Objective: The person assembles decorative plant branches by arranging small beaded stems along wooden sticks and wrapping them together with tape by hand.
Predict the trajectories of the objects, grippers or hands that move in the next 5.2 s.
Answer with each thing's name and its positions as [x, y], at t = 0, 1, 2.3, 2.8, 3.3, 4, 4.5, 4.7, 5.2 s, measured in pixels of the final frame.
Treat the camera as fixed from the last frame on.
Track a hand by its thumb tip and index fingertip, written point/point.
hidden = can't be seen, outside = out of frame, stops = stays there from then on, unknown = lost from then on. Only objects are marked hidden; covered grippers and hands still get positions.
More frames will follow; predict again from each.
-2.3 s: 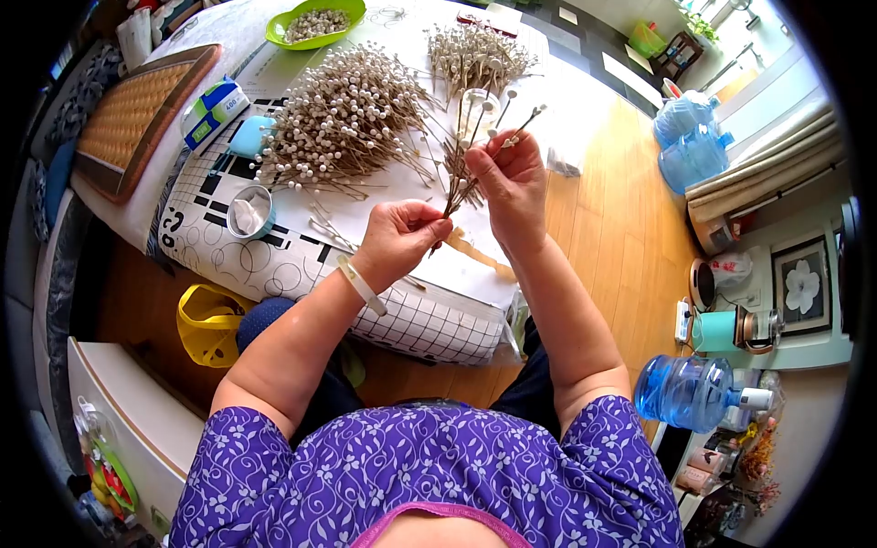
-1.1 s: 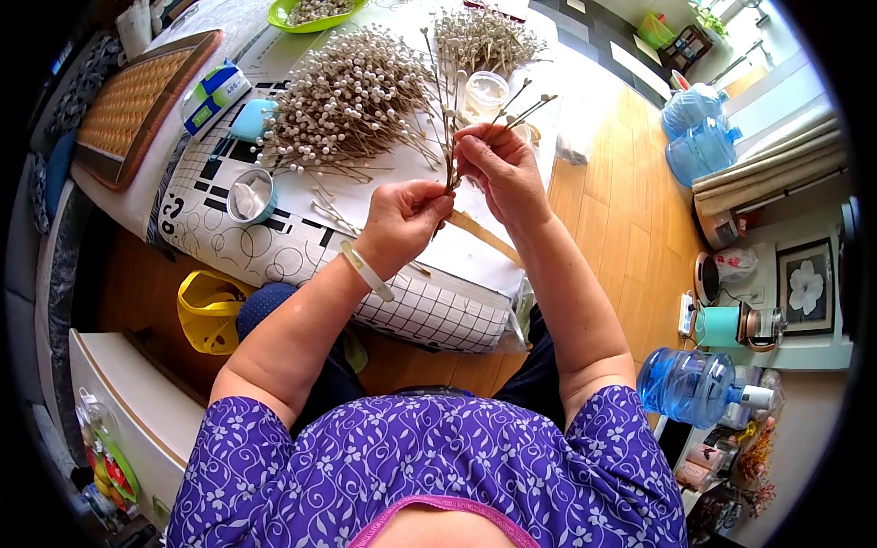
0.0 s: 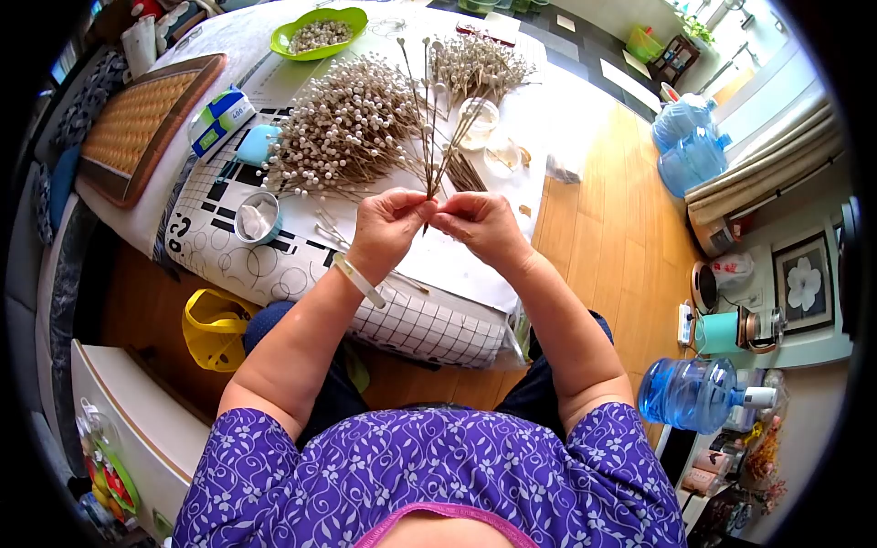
left hand: [432, 207]/[434, 202] [431, 214]/[431, 209] [442, 213]/[448, 213] [440, 211]/[443, 211] [441, 219]/[439, 219] [448, 213]/[452, 212] [450, 220]/[448, 226] [449, 220]/[451, 222] [447, 220]/[452, 219]
right hand: [435, 221]/[436, 217] [429, 229]/[433, 231] [437, 231]/[439, 239] [435, 231]/[441, 236] [436, 239]/[435, 244] [447, 238]/[452, 242] [445, 242]/[445, 247] stops

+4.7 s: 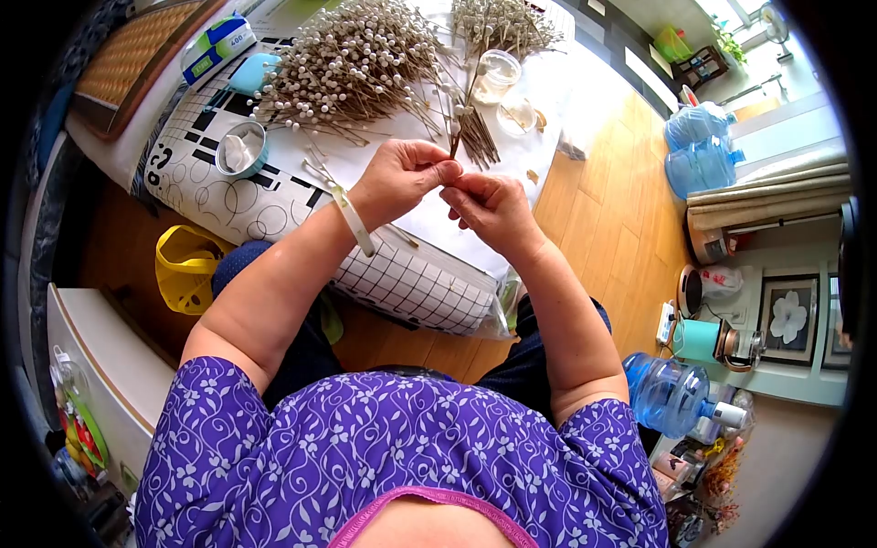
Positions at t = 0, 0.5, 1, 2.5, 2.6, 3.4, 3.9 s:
beaded branch bunch: [456, 116] [453, 115] [461, 123] [466, 121] [469, 123] [443, 99] [405, 88]
left hand: [455, 170]/[456, 173] [453, 170]/[458, 170] [458, 175]/[460, 176] [460, 179]/[461, 184] [463, 182]/[465, 186] [452, 162]/[453, 171] [424, 134]/[428, 141]
right hand: [451, 190]/[447, 198] [449, 194]/[446, 201] [453, 199]/[449, 201] [491, 177]/[486, 195] [490, 166]/[484, 183] [517, 128]/[513, 132] [519, 117]/[529, 122]

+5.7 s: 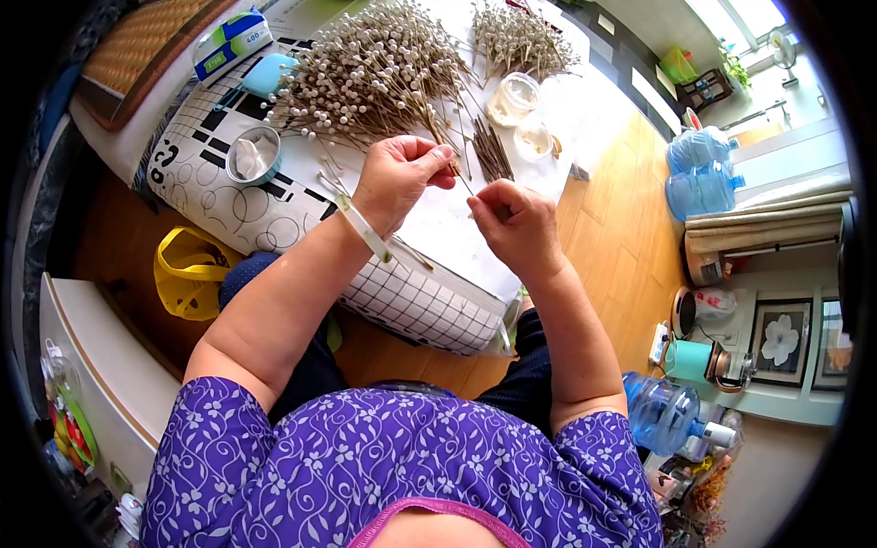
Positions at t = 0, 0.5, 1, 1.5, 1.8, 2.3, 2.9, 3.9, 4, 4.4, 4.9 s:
beaded branch bunch: hidden [445, 115] [472, 131] [500, 140] [495, 137] [598, 99] [558, 93] stops
long white-budded stems: [337, 188] [337, 188] [337, 188] [337, 188] [337, 188] [337, 188] [337, 188] [337, 188] [337, 188] [337, 188] [347, 218]
single thin beaded stem: hidden hidden hidden hidden hidden hidden hidden [452, 118] [458, 115] [510, 114] [489, 260]
small glue applicator stick: [465, 184] [548, 134] hidden hidden hidden hidden hidden hidden hidden hidden hidden
right hand: [478, 203]/[488, 208] [551, 142]/[553, 148] [483, 164]/[481, 169] [499, 161]/[490, 173] [491, 167]/[481, 178] [584, 131]/[573, 139] [563, 117]/[564, 123] [457, 127]/[472, 128] [463, 122]/[473, 125] [501, 140]/[501, 151] [395, 248]/[418, 243]

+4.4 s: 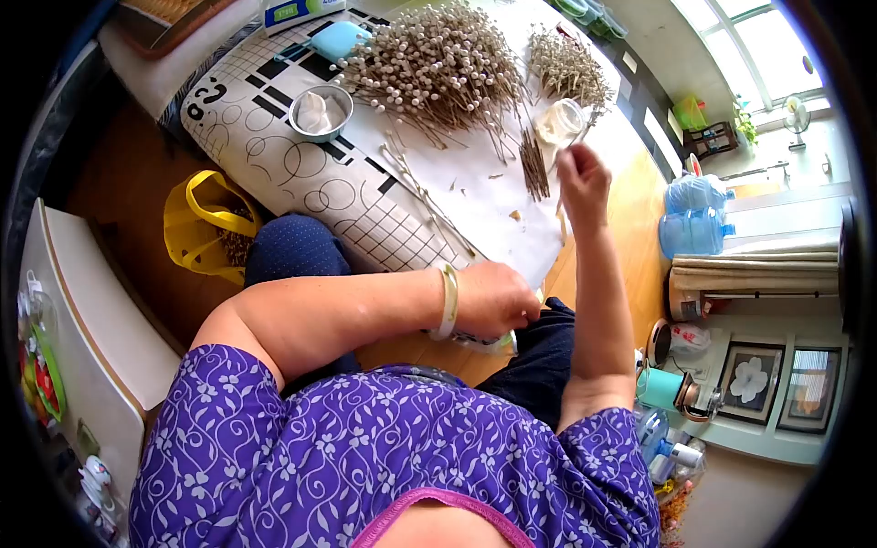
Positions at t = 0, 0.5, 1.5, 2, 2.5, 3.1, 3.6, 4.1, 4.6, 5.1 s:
long white-budded stems: [422, 192] [420, 192] [595, 174] [572, 164] [577, 165] [604, 172] [591, 169] [559, 152] [586, 183] [584, 167]
single thin beaded stem: [584, 137] [546, 253] [546, 253] [546, 253] [546, 253] [546, 253] [546, 253] [521, 235] [596, 194] [603, 172]
tan tape strip: hidden hidden [553, 260] [550, 253] [550, 252] [555, 254] [553, 258] [563, 258] [573, 257] [575, 248]
left hand: [520, 321]/[530, 319] [509, 349]/[509, 348] [542, 213]/[542, 217] [539, 206]/[539, 213] [541, 210]/[540, 220] [543, 218]/[542, 225] [540, 219]/[541, 223] [528, 188]/[528, 189] [536, 222]/[535, 227] [538, 224]/[537, 228]
right hand: [560, 155]/[556, 164] [452, 230]/[471, 229] [555, 201]/[548, 208] [549, 204]/[544, 206] [550, 209]/[544, 215] [556, 204]/[551, 212] [554, 202]/[548, 208] [518, 239]/[525, 237] [580, 197]/[575, 202] [571, 196]/[568, 196]

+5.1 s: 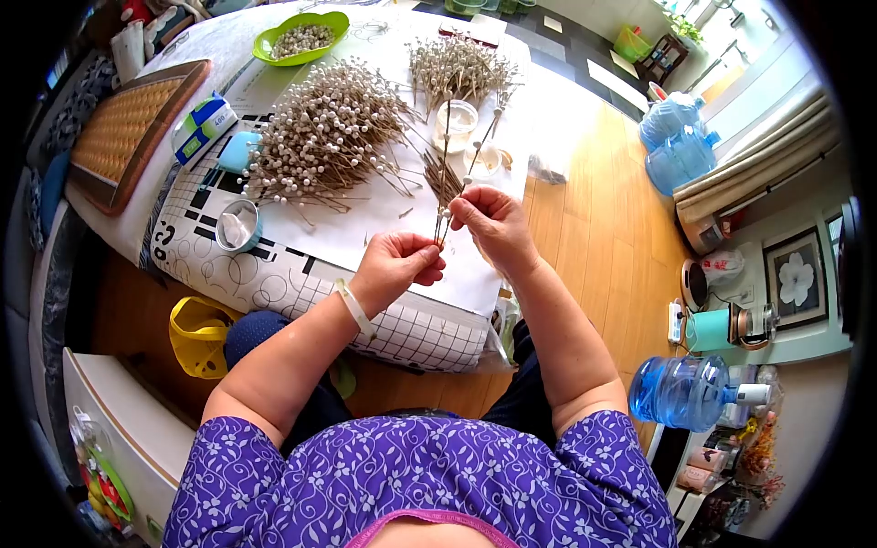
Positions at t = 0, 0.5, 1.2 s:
long white-budded stems: [447, 171] [472, 170] [452, 164]
single thin beaded stem: [471, 164] [488, 168] [454, 163]
right hand: [456, 205]/[455, 205] [463, 205]/[466, 209] [431, 227]/[440, 234]

